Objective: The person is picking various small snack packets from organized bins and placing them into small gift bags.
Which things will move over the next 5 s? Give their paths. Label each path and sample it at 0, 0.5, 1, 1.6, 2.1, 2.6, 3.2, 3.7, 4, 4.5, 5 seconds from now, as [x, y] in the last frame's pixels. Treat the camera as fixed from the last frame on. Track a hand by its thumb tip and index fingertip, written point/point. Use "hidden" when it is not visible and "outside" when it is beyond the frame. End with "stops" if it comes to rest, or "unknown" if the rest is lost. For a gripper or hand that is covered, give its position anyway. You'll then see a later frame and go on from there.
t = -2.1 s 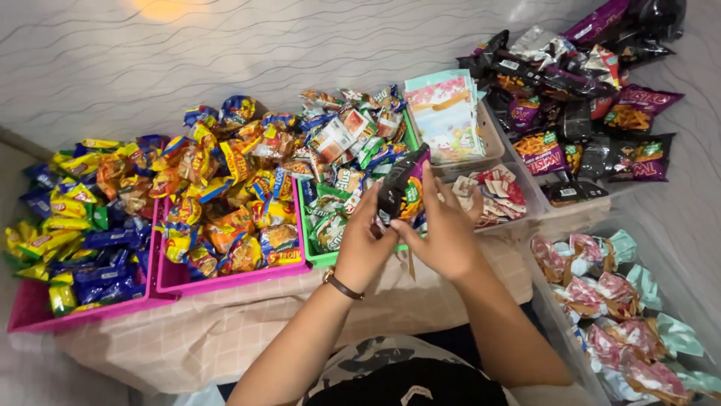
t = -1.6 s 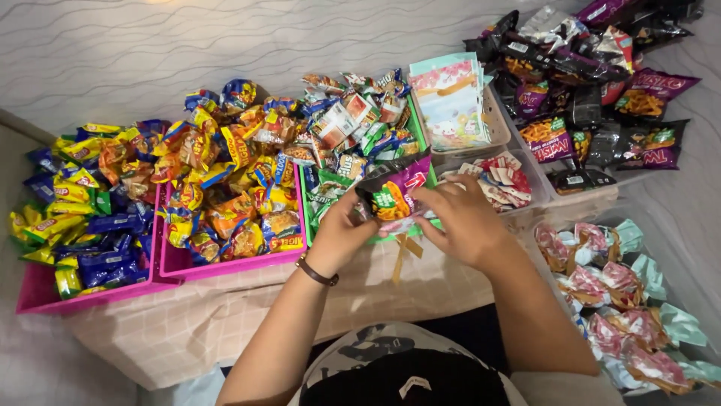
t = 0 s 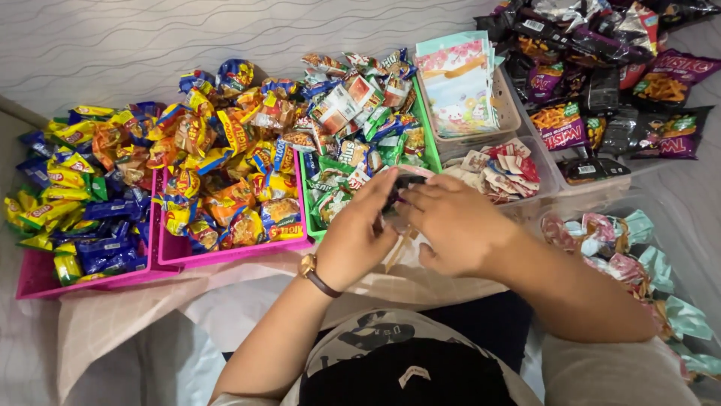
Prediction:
pastel gift bag with gold ribbon: [401, 220] [394, 204] [385, 207] [385, 215] [359, 213] [350, 195] [365, 190] [371, 219] [374, 221] [383, 212] [376, 211]
black and purple snack packet: [400, 197] hidden hidden [387, 212] [359, 210] [354, 198] [364, 194] hidden hidden hidden hidden
blue and white snack packet: [350, 155] [350, 155] [350, 155] [350, 155] [350, 155] [350, 155] [365, 141] [355, 172] [358, 206] hidden hidden
left hand: [390, 232]/[399, 167] [389, 245]/[412, 192] [387, 252]/[411, 203] [347, 230]/[387, 204] [318, 226]/[340, 177] [323, 215]/[331, 160] [340, 215]/[349, 155] [358, 224]/[365, 171] [353, 232]/[362, 171] [363, 251]/[384, 194] [368, 256]/[392, 206]
right hand: [422, 249]/[407, 211] [412, 242]/[405, 219] [407, 229]/[405, 231] [447, 193]/[431, 172] [417, 145]/[412, 142] [372, 141]/[366, 139] [375, 155]/[374, 130] [392, 193]/[378, 137] [400, 212]/[387, 196] [386, 254]/[387, 254] [391, 259]/[395, 248]

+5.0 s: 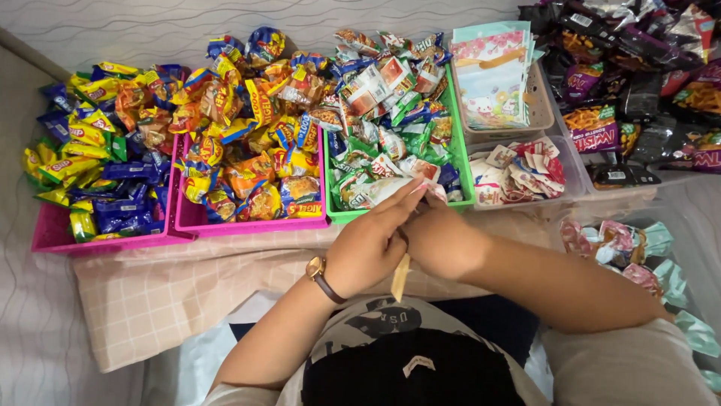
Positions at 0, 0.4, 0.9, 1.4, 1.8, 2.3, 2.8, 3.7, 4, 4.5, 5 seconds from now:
pastel gift bag with gold ribbon: [403, 194] [407, 183] [414, 177] [410, 182] [409, 176] [411, 173] [384, 191] [211, 198] [219, 200] [222, 197] [268, 195]
black and purple snack packet: hidden hidden hidden hidden hidden [417, 181] [385, 188] [204, 188] [210, 189] [218, 194] hidden
blue and white snack packet: hidden hidden hidden hidden hidden hidden [374, 201] [185, 204] [191, 199] [188, 204] hidden
yellow snack packet with blue edge: hidden [297, 164] [297, 164] [297, 164] [297, 164] [297, 164] [297, 164] [287, 150] [284, 147] [293, 118] [264, 151]
left hand: [396, 239]/[426, 190] [397, 224]/[366, 135] [409, 211]/[393, 144] [403, 210]/[378, 148] [412, 221]/[375, 149] [366, 206]/[374, 138] [355, 196]/[366, 176] [168, 224]/[175, 170] [182, 220]/[188, 170] [196, 218]/[195, 163] [254, 193]/[255, 143]
right hand: [411, 244]/[415, 234] [435, 205]/[431, 200] [415, 187]/[421, 182] [416, 198]/[430, 203] [426, 195]/[445, 195] [450, 205]/[446, 196] [397, 217]/[405, 211] [289, 161]/[282, 163] [289, 161]/[287, 161] [317, 117]/[326, 103] [297, 145]/[294, 124]

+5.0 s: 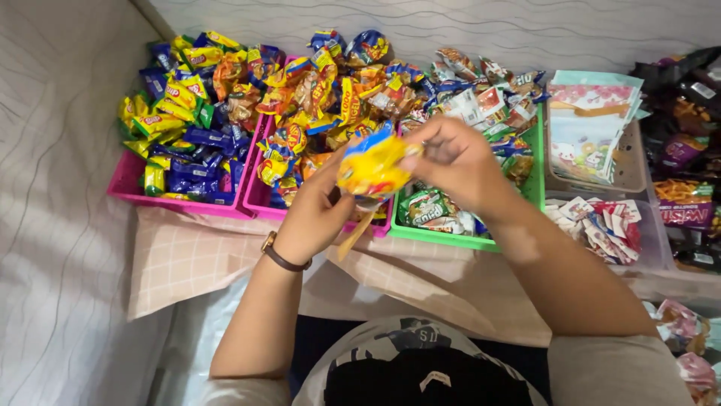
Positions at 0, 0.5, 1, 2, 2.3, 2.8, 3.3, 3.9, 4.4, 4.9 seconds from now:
pastel gift bag with gold ribbon: [363, 205] [373, 200] [367, 198] [370, 201] [369, 200] [369, 193] [367, 173] [363, 172] [359, 177] [364, 189]
yellow snack packet with blue edge: [375, 165] [365, 192] [360, 201] [369, 196] [375, 199] [367, 193] [365, 171] [362, 172] [358, 177] [369, 179]
yellow and green Siip snack bar: hidden hidden hidden hidden hidden hidden hidden hidden [156, 150] [308, 175]
left hand: [350, 200]/[364, 153] [357, 225]/[366, 168] [351, 220]/[357, 162] [352, 218]/[358, 166] [351, 226]/[369, 173] [283, 179]/[272, 141] [204, 165]/[181, 156] [170, 154]/[131, 146] [149, 155]/[123, 152] [300, 202]/[282, 161]
right hand: [406, 165]/[407, 143] [370, 187]/[381, 190] [366, 223]/[376, 203] [391, 222]/[401, 217] [400, 217]/[388, 178] [396, 222]/[379, 161] [394, 199]/[387, 141] [387, 199]/[384, 144] [382, 198]/[376, 139] [382, 204]/[369, 142]

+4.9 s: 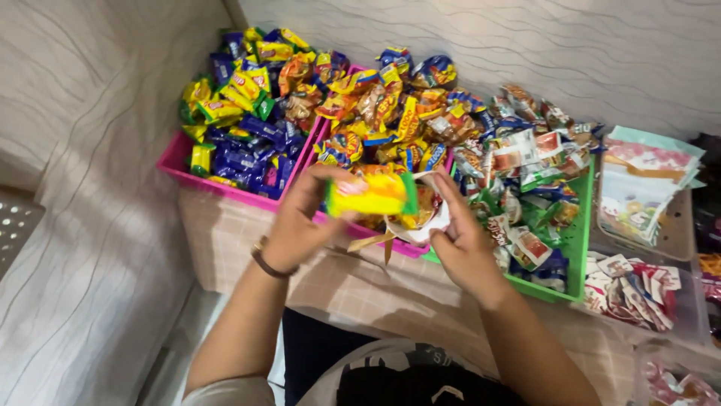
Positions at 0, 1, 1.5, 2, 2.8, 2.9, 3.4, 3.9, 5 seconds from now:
pastel gift bag with gold ribbon: [419, 217] [418, 215] [423, 204] [415, 203] [412, 206] [408, 205] [424, 211] [419, 208] [421, 199]
yellow and green Siip snack bar: [372, 195] [414, 211] [420, 216] hidden hidden hidden hidden hidden hidden
left hand: [359, 219]/[349, 177] [411, 232]/[415, 196] [407, 206]/[411, 196] [401, 220]/[421, 194] [396, 217]/[418, 191] [401, 220]/[421, 196] [401, 239]/[412, 215] [384, 204]/[390, 202] [402, 190]/[401, 191]
right hand: [433, 234]/[433, 172] [445, 242]/[423, 212] [435, 217]/[428, 203] [418, 197]/[415, 202] [413, 198]/[412, 197] [418, 198]/[419, 202] [461, 207]/[440, 202] [459, 217]/[461, 218] [422, 219]/[419, 198]

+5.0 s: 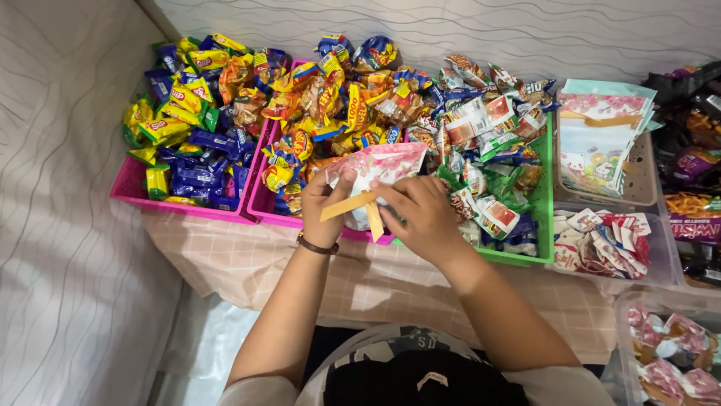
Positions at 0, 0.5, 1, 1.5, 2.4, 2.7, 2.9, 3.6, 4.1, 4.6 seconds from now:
pastel gift bag with gold ribbon: [374, 183] [361, 184] [360, 189] [360, 189] [371, 213] [368, 207] [368, 200] [366, 196] [369, 198] [374, 208]
left hand: [355, 176]/[355, 177] [341, 181]/[321, 160] [357, 215]/[386, 206] [350, 203]/[367, 201] [386, 235]/[395, 257] [388, 228]/[395, 252] [380, 216]/[391, 234] [357, 207]/[378, 225] [363, 211]/[381, 228] [403, 240]/[408, 260]
right hand: [378, 203]/[369, 183] [373, 201]/[373, 198] [372, 226]/[368, 225] [392, 291]/[391, 289] [398, 210]/[389, 198] [395, 207]/[392, 204] [398, 192]/[385, 171] [395, 211]/[386, 183] [396, 237]/[390, 149] [377, 194]/[365, 194]

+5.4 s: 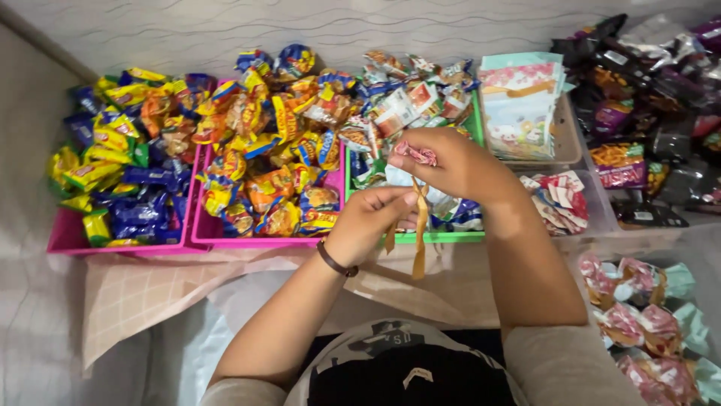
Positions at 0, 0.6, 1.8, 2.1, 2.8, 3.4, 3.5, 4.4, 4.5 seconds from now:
pastel gift bag with gold ribbon: [410, 169] [446, 176] [449, 177] [447, 183] [445, 183] [441, 171] [439, 168] stops
left hand: [409, 197]/[417, 191] [433, 189]/[433, 187] [449, 209]/[456, 207] [449, 213]/[450, 209] [431, 210]/[436, 204] [433, 193]/[432, 190] [430, 189]/[430, 187] [433, 182]/[431, 181] [433, 182]/[431, 180]
right hand: [398, 164]/[402, 156] [467, 180]/[469, 192] [481, 207]/[484, 218] [469, 215]/[473, 225] [459, 217]/[463, 227] [468, 218]/[473, 225] [483, 215]/[487, 223] [546, 216]/[544, 211] [532, 230]/[535, 225]

